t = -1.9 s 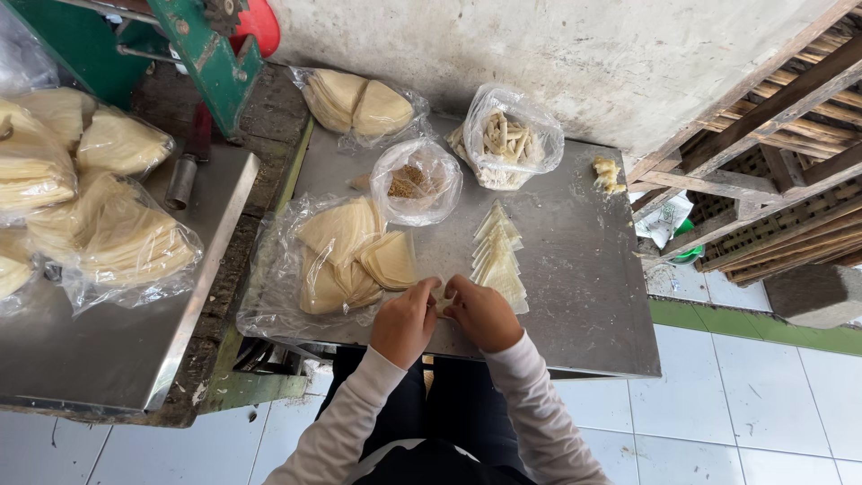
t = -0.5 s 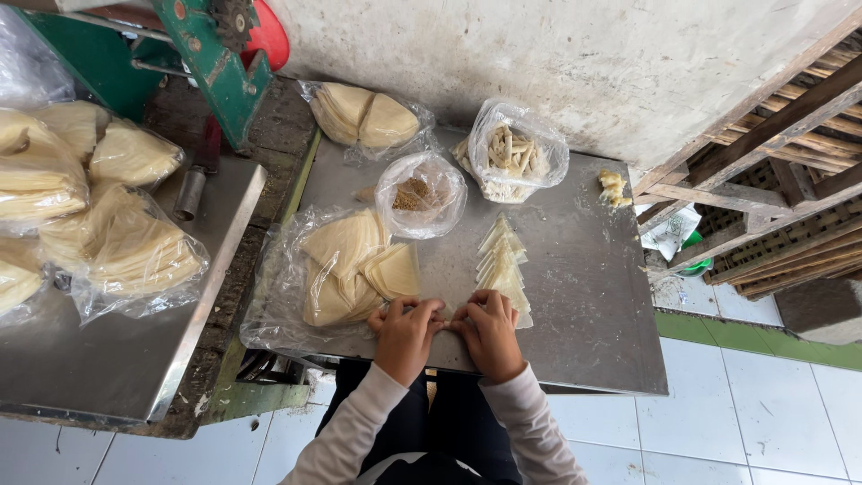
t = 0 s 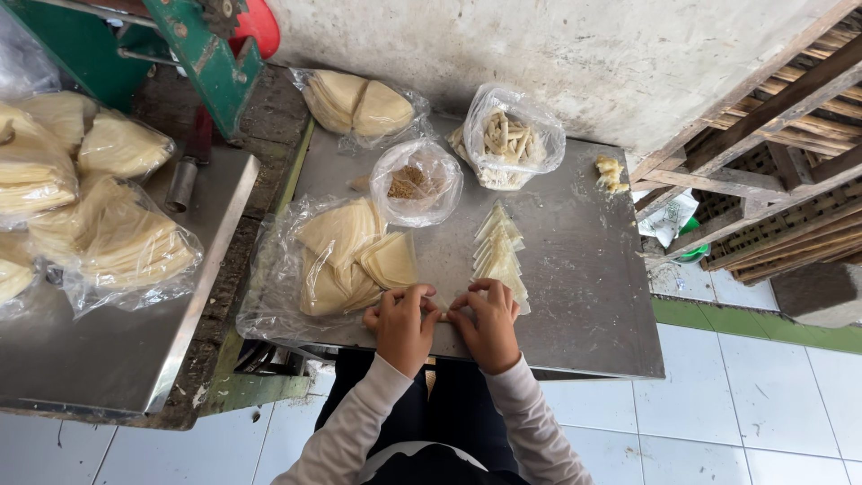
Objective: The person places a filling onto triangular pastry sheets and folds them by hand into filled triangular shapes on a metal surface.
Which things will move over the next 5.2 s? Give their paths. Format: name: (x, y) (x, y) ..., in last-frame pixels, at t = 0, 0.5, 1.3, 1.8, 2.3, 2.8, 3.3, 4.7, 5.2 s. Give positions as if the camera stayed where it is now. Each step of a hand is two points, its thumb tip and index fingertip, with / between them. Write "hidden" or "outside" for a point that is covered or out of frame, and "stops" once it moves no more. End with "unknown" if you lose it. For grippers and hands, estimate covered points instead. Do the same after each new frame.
rolled pastry sheet: (443, 314) (443, 320) (492, 188) (526, 99) stops
triangular pastry sheet: (508, 279) (508, 279) (508, 279) (503, 282) (537, 269) (452, 286) (449, 307) stops
small clear plastic spoon: hidden hidden hidden hidden hidden hidden (420, 190) (467, 278) (467, 314)
left hand: (436, 314)/(433, 295) (437, 322)/(428, 300) (457, 301)/(447, 277) (481, 304)/(484, 282) (489, 301)/(493, 283) (423, 284)/(425, 276) (434, 307)/(424, 284) (430, 314)/(422, 288) (434, 316)/(424, 288)
right hand: (452, 315)/(456, 307) (450, 317)/(454, 313) (496, 199)/(506, 205) (487, 315)/(495, 294) (551, 262)/(551, 255) (455, 293)/(452, 285) (423, 200)/(437, 189) (506, 295)/(498, 292) (502, 329)/(497, 324)

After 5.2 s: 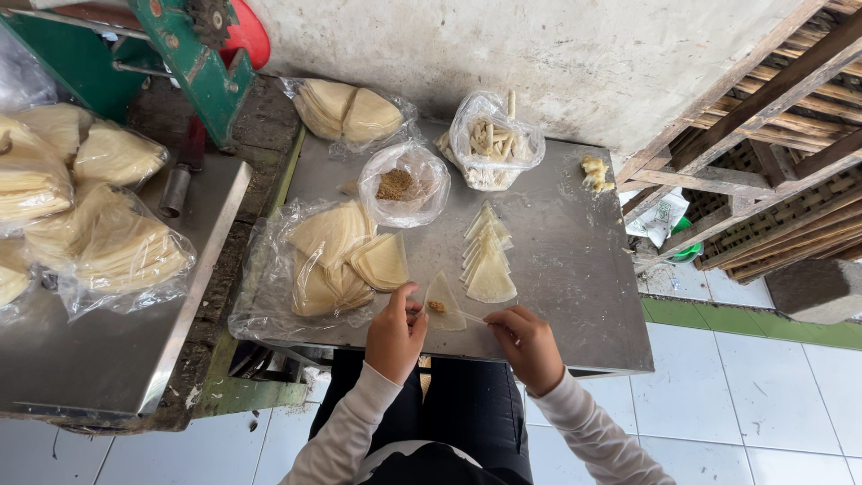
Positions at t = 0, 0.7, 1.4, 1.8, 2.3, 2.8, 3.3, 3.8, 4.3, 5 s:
small clear plastic spoon: (459, 313) (474, 279) hidden hidden hidden hidden hidden hidden hidden hidden
left hand: (426, 315)/(416, 287) (416, 309)/(415, 286) (433, 314)/(422, 283) (434, 314)/(424, 282) (431, 311)/(424, 281) (422, 316)/(427, 285) (427, 307)/(431, 292) (428, 297)/(437, 275) (438, 303)/(434, 282) (429, 300)/(424, 279)
right hand: (493, 327)/(488, 322) (504, 302)/(502, 294) (463, 298)/(471, 290) (459, 319)/(463, 316) (444, 322)/(451, 304) (443, 322)/(439, 309) (439, 323)/(437, 310) (442, 300)/(445, 293) stops

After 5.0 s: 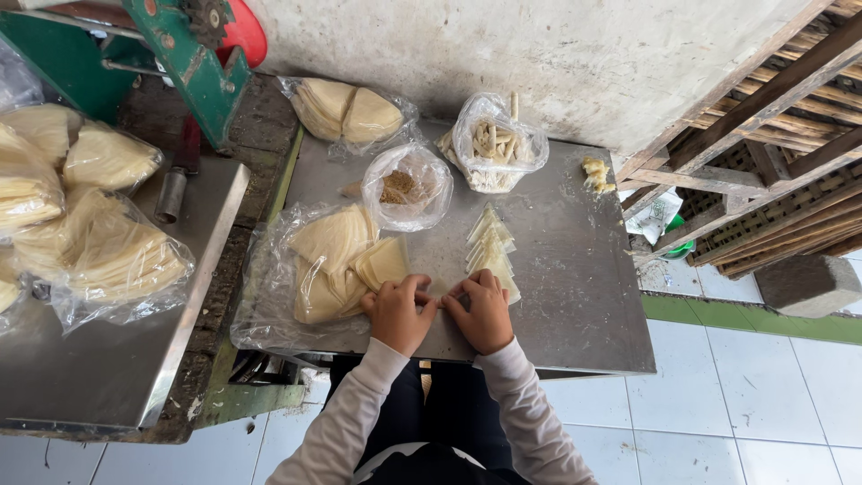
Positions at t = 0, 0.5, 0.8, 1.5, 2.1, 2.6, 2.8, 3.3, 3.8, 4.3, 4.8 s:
triangular pastry sheet: (498, 272) (498, 272) (498, 272) (498, 272) (498, 272) (498, 272) (498, 272) (498, 272) (498, 272) (497, 273) (523, 257)
left hand: (434, 304)/(429, 282) (435, 295)/(429, 275) (436, 304)/(437, 288) (440, 303)/(437, 290) (417, 284)/(408, 252) (472, 309)/(466, 278) (476, 300)/(471, 273) (479, 302)/(474, 273) (481, 306)/(477, 277) (472, 296)/(475, 273) (471, 296)/(475, 274)
right hand: (445, 301)/(452, 297) (445, 298)/(449, 292) (445, 302)/(448, 294) (450, 308)/(449, 301) (439, 293)/(443, 281) (511, 141)/(518, 137) (523, 95)/(535, 80) (505, 101)/(496, 94) (487, 152)/(498, 110) (483, 310)/(488, 290) (539, 245)/(539, 242)

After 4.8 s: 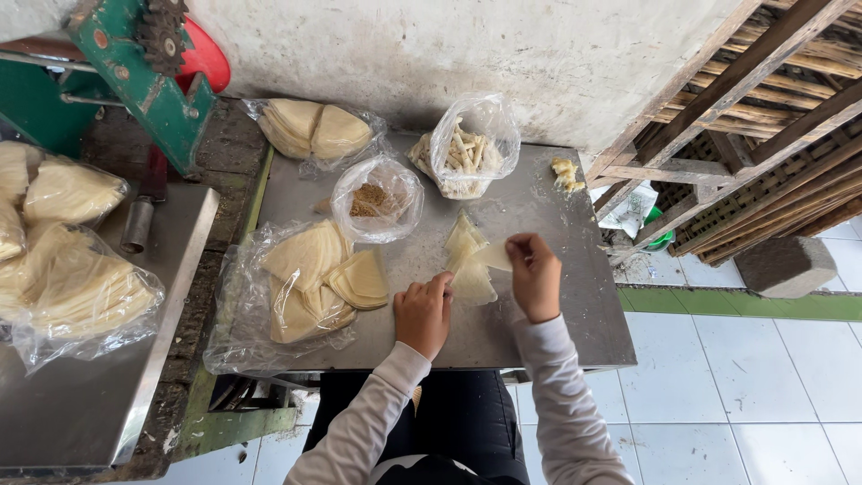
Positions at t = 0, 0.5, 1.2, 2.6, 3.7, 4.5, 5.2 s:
triangular pastry sheet: (494, 256) (480, 258) (423, 305) (423, 305) (423, 305) (420, 300) (418, 295)
small clear plastic spoon: hidden hidden (393, 214) (443, 309) (391, 205) hidden hidden
left hand: (449, 299)/(451, 277) (425, 285)/(420, 268) (411, 315)/(400, 293) (405, 316)/(389, 288) (404, 306)/(392, 285) (417, 314)/(408, 287) (410, 311)/(414, 293)
right hand: (511, 243)/(511, 241) (476, 234)/(477, 231) (405, 219)/(405, 212) (472, 310)/(467, 309) (402, 212)/(402, 203) (433, 315)/(438, 307) (421, 328)/(419, 310)

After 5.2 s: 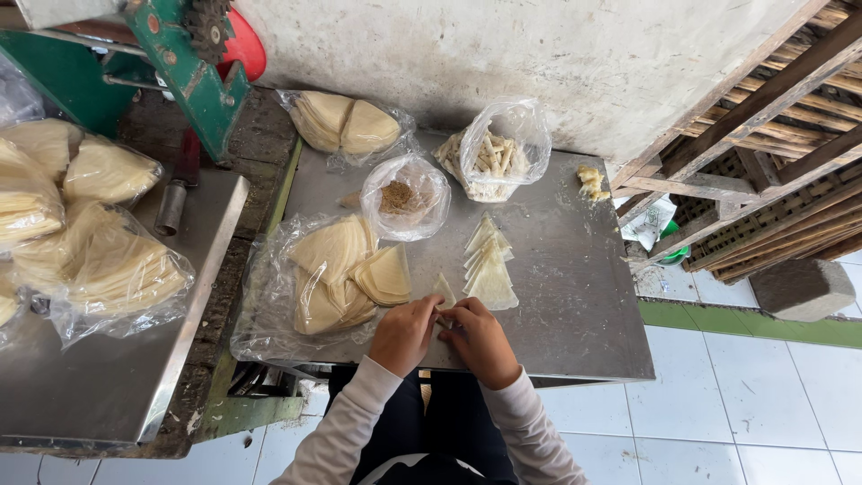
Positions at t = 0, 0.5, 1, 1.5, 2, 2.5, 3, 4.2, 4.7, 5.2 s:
triangular pastry sheet: (443, 299) (439, 296) (443, 299) (444, 300) (443, 308) (440, 317) (445, 318) hidden hidden hidden
triangular pastry sheet: (493, 284) (493, 284) (493, 284) (493, 284) (493, 284) (493, 284) (493, 284) (493, 284) (500, 280) (535, 250)
left hand: (435, 315)/(440, 297) (434, 306)/(428, 283) (439, 306)/(433, 289) (433, 308)/(443, 291) (443, 309)/(441, 287) (437, 311)/(434, 295) (439, 318)/(423, 288) (470, 307)/(470, 276) (472, 297)/(481, 271) (460, 290)/(460, 268)
right hand: (444, 332)/(443, 314) (443, 307)/(448, 299) (447, 307)/(453, 305) (450, 310)/(452, 306) (450, 305)/(451, 298) (447, 319)/(450, 310) (450, 316)/(457, 305) (485, 275)/(493, 255) (504, 287)/(505, 283) (535, 236)/(533, 227)

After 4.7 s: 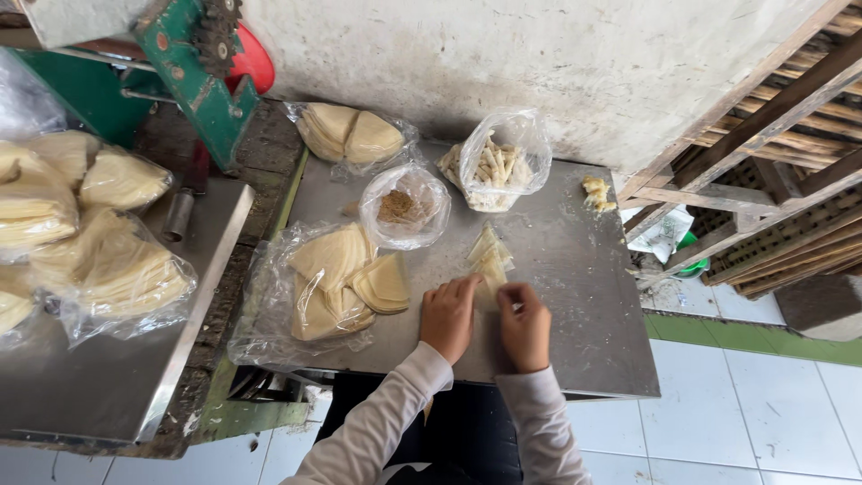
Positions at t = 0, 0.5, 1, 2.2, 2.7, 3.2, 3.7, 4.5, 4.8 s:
triangular pastry sheet: (493, 286) (529, 256) (439, 295) (447, 315) stops
small clear plastic spoon: hidden hidden hidden (415, 216) (448, 255) (471, 323) (481, 317) hidden hidden
left hand: (469, 304)/(478, 278) (457, 296)/(457, 275) (419, 309)/(414, 294) (428, 323)/(418, 297) (427, 321)/(415, 295) (428, 322)/(417, 294) (414, 316)/(416, 292) (438, 322)/(423, 291) (436, 323)/(424, 290)
right hand: (501, 294)/(503, 291) (532, 243)/(530, 235) (435, 321)/(423, 302) (429, 221)/(429, 219) (485, 268)/(475, 267) (507, 332)/(500, 328) (515, 326)/(508, 319) (470, 329)/(477, 321) (464, 330)/(466, 326)

